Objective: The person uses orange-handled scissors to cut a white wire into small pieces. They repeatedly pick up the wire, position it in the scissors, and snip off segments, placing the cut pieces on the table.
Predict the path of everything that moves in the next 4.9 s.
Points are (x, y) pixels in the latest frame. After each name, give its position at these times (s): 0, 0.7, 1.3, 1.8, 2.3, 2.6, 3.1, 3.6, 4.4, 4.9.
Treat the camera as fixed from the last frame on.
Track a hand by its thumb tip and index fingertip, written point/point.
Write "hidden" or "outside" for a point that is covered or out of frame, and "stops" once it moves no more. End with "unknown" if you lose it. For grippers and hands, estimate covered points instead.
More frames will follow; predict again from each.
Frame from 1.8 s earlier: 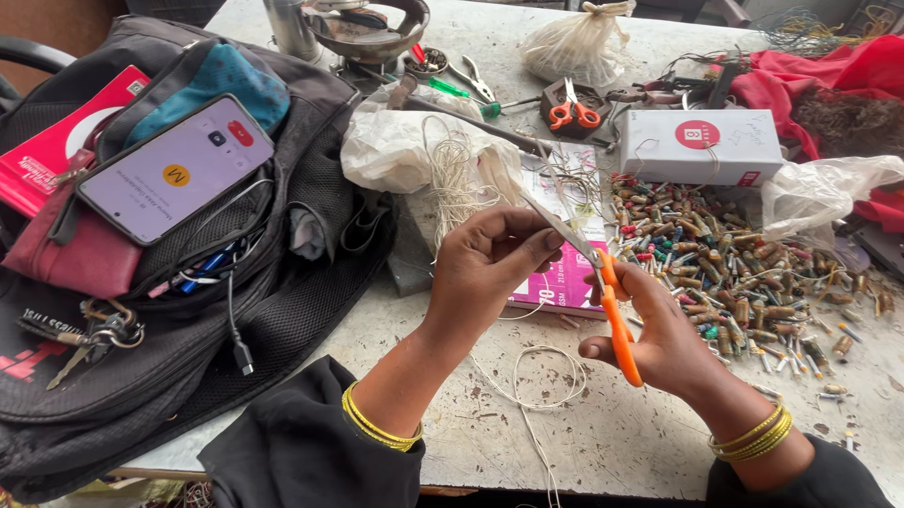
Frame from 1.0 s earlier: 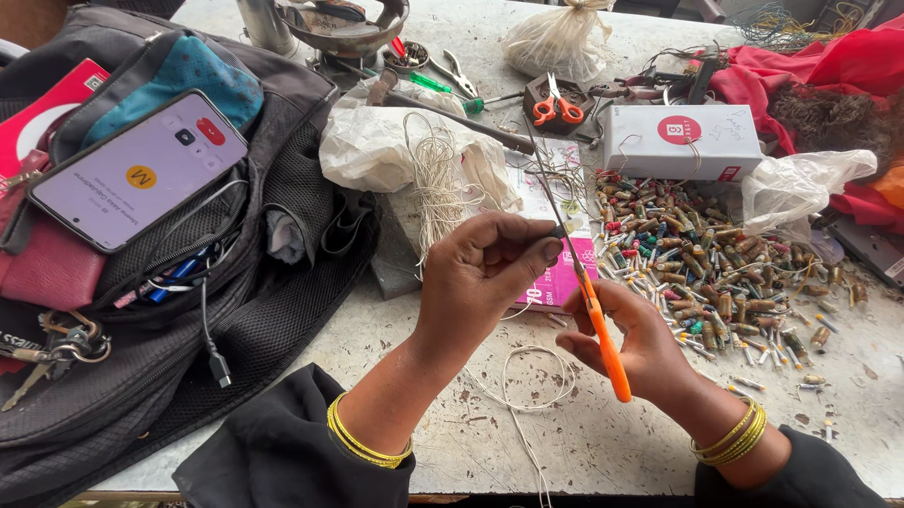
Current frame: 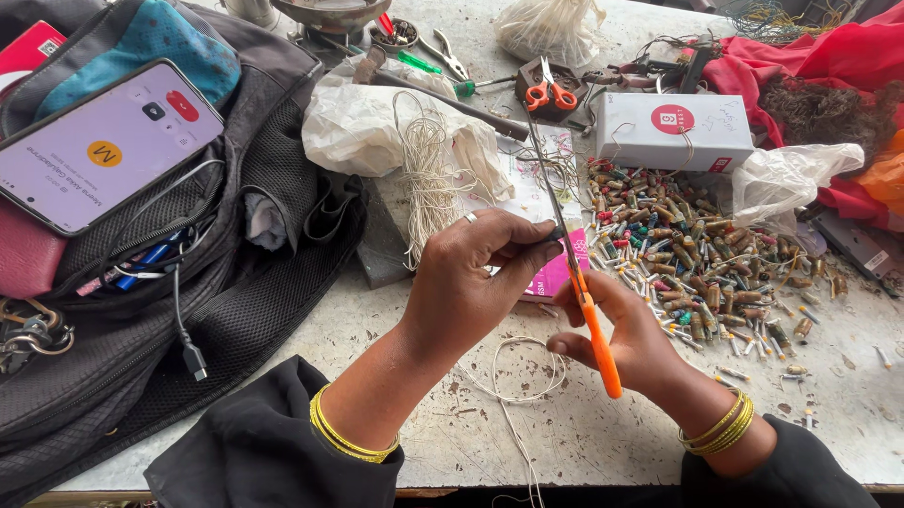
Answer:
small dark green cylindrical component: (555, 233) (553, 230) (536, 208) (559, 236) (553, 231) (549, 228) (551, 228) (556, 237) hidden hidden
left hand: (550, 252)/(545, 235) (549, 249)/(546, 231) (525, 225)/(533, 209) (535, 258)/(551, 231) (545, 252)/(550, 243) (552, 252)/(542, 235) (544, 240)/(545, 241) (555, 259)/(546, 245) (529, 237)/(543, 234) (533, 251)/(534, 227)
right hand: (547, 350)/(558, 305) (575, 367)/(561, 282) (571, 373)/(574, 264) (568, 368)/(586, 251) (562, 334)/(576, 289) (561, 342)/(568, 310) (587, 361)/(554, 298) (564, 367)/(552, 303) (559, 354)/(572, 274) (562, 359)/(579, 262)

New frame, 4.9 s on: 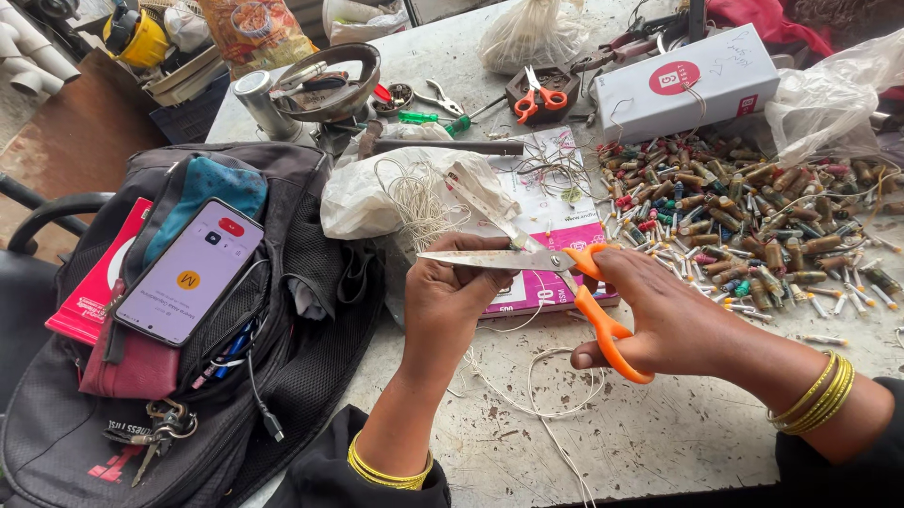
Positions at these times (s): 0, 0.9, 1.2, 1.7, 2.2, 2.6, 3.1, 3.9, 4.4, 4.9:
large orange-handled scissors: (557, 261) (564, 265) (577, 243) (588, 229) (575, 250) stops
small dark green cylindrical component: hidden hidden (476, 224) (470, 229) (468, 232) (495, 241) (514, 244) (519, 244) (508, 240) (510, 241)
left hand: (508, 267)/(504, 244) (510, 265)/(508, 251) (462, 239)/(472, 211) (459, 233)/(468, 212) (456, 239)/(456, 209) (482, 255)/(477, 219) (495, 266)/(490, 226) (499, 262)/(503, 236) (485, 257)/(482, 228) (490, 264)/(487, 231)
right hand: (576, 365)/(580, 259) (574, 352)/(588, 305) (594, 346)/(603, 260) (600, 333)/(610, 241) (594, 349)/(608, 257) (592, 352)/(606, 254) stops

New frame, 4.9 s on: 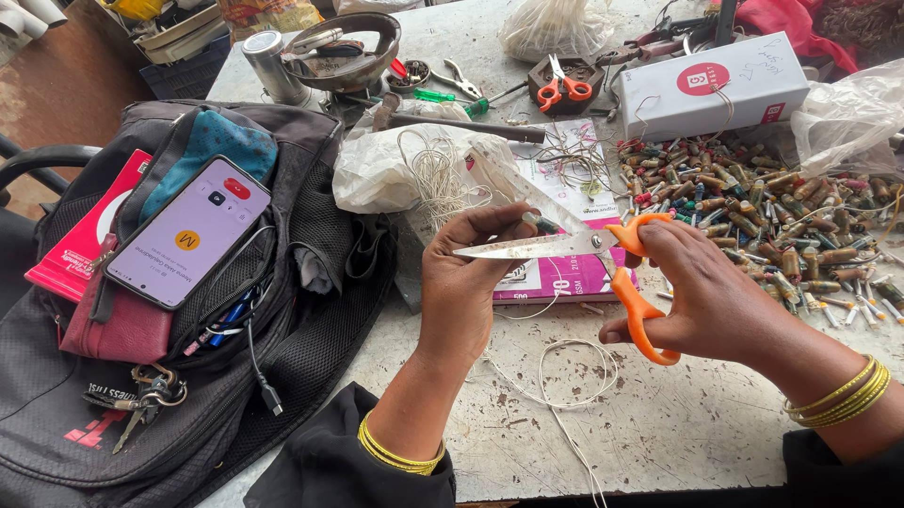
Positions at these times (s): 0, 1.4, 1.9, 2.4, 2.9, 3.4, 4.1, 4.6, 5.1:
small dark green cylindrical component: (542, 223) (537, 221) (534, 218) (530, 215) (508, 211) (537, 223) stops
left hand: (520, 244)/(519, 211) (513, 233)/(516, 213) (514, 231)/(515, 207) (513, 230)/(514, 207) (498, 220)/(497, 203) (525, 234)/(525, 212) (520, 233)/(516, 208) (526, 238)/(524, 213) (524, 235)/(522, 213)
right hand: (608, 342)/(637, 251) (590, 330)/(622, 253) (589, 337)/(617, 269) (601, 311)/(628, 283) (593, 333)/(628, 245) (598, 338)/(625, 245) (597, 338)/(624, 239) (597, 338)/(623, 242) (587, 336)/(618, 265)

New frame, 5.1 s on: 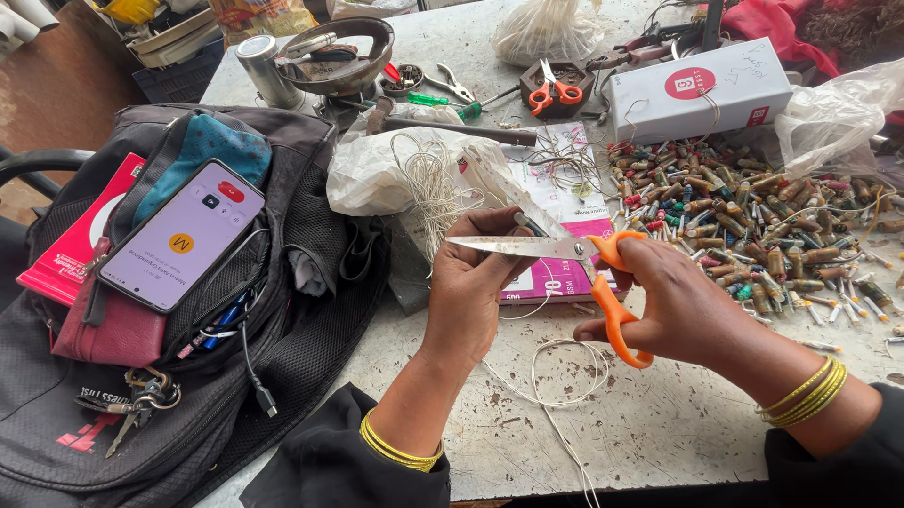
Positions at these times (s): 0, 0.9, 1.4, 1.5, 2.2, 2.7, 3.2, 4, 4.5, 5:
large orange-handled scissors: (578, 248) (580, 249) (591, 240) (588, 240) (587, 247) (589, 249) (593, 238) (592, 247) (591, 251) (593, 241)
left hand: (517, 239)/(515, 217) (503, 237)/(504, 211) (503, 235)/(504, 201) (511, 240)/(512, 206) (511, 240)/(513, 218) (506, 235)/(513, 214) (508, 237)/(518, 212) (515, 245)/(516, 212) (523, 247)/(526, 221) (541, 246)/(548, 235)
right hand: (579, 338)/(608, 268) (592, 315)/(631, 283) (585, 329)/(619, 261) (584, 325)/(618, 258) (589, 335)/(614, 260) (586, 331)/(610, 279) (585, 325)/(615, 260) (594, 341)/(615, 246) (591, 344)/(617, 261) (590, 317)/(632, 277)

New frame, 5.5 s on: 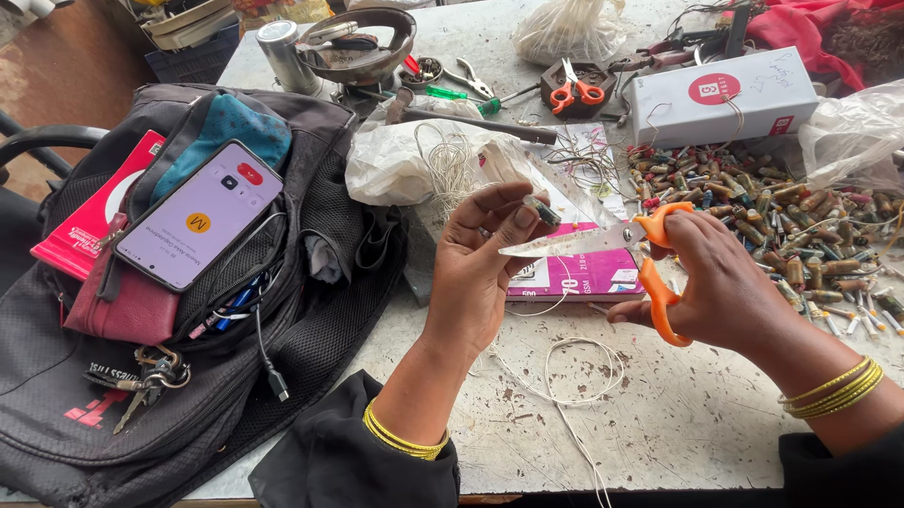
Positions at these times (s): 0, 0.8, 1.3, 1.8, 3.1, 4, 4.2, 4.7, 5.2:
large orange-handled scissors: (627, 234) (620, 245) (612, 247) (607, 248) (606, 246) (608, 243) (605, 245) (610, 242) (601, 246)
small dark green cylindrical component: (542, 212) (563, 227) (560, 227) (557, 226) (548, 226) (553, 225) (553, 228) stops
left hand: (523, 217)/(524, 191) (547, 240)/(545, 212) (541, 241)/(540, 212) (537, 239)/(540, 217) (529, 233)/(528, 205) (533, 230)/(539, 209) (532, 226)/(536, 214) (525, 219)/(537, 211) (527, 219)/(528, 212)
right hand: (613, 320)/(658, 244) (607, 329)/(652, 252) (601, 331)/(640, 257) (592, 334)/(632, 272) (602, 316)/(644, 265) (599, 318)/(644, 260) (599, 319)/(642, 258) (608, 308)/(649, 256) (594, 322)/(642, 260)

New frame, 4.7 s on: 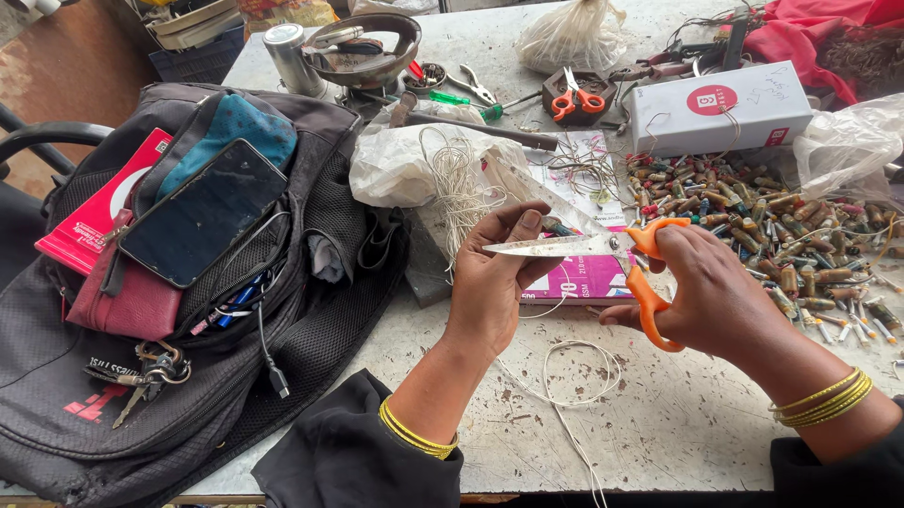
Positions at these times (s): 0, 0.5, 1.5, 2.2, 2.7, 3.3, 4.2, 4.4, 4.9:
large orange-handled scissors: (613, 244) (604, 248) (604, 250) (630, 232) (628, 241) (623, 241) (623, 236) (625, 236) (628, 229)
small dark green cylindrical component: (557, 227) (557, 234) (560, 228) (567, 234) (564, 220) (567, 221) (568, 220) (568, 218) (575, 219)
left hand: (531, 219)/(543, 212) (533, 220)/(534, 213) (535, 230)/(536, 217) (544, 229)/(552, 217) (540, 225)/(547, 206) (545, 232)/(544, 204) (548, 225)/(552, 207) (547, 226)/(554, 208) (548, 236)/(552, 209)
right hand: (610, 310)/(652, 259) (597, 323)/(645, 263) (596, 332)/(639, 280) (614, 316)/(647, 257) (613, 325)/(662, 257) (614, 319)/(660, 259) (614, 315)/(663, 249) (621, 302)/(665, 244) (639, 287)/(674, 242)

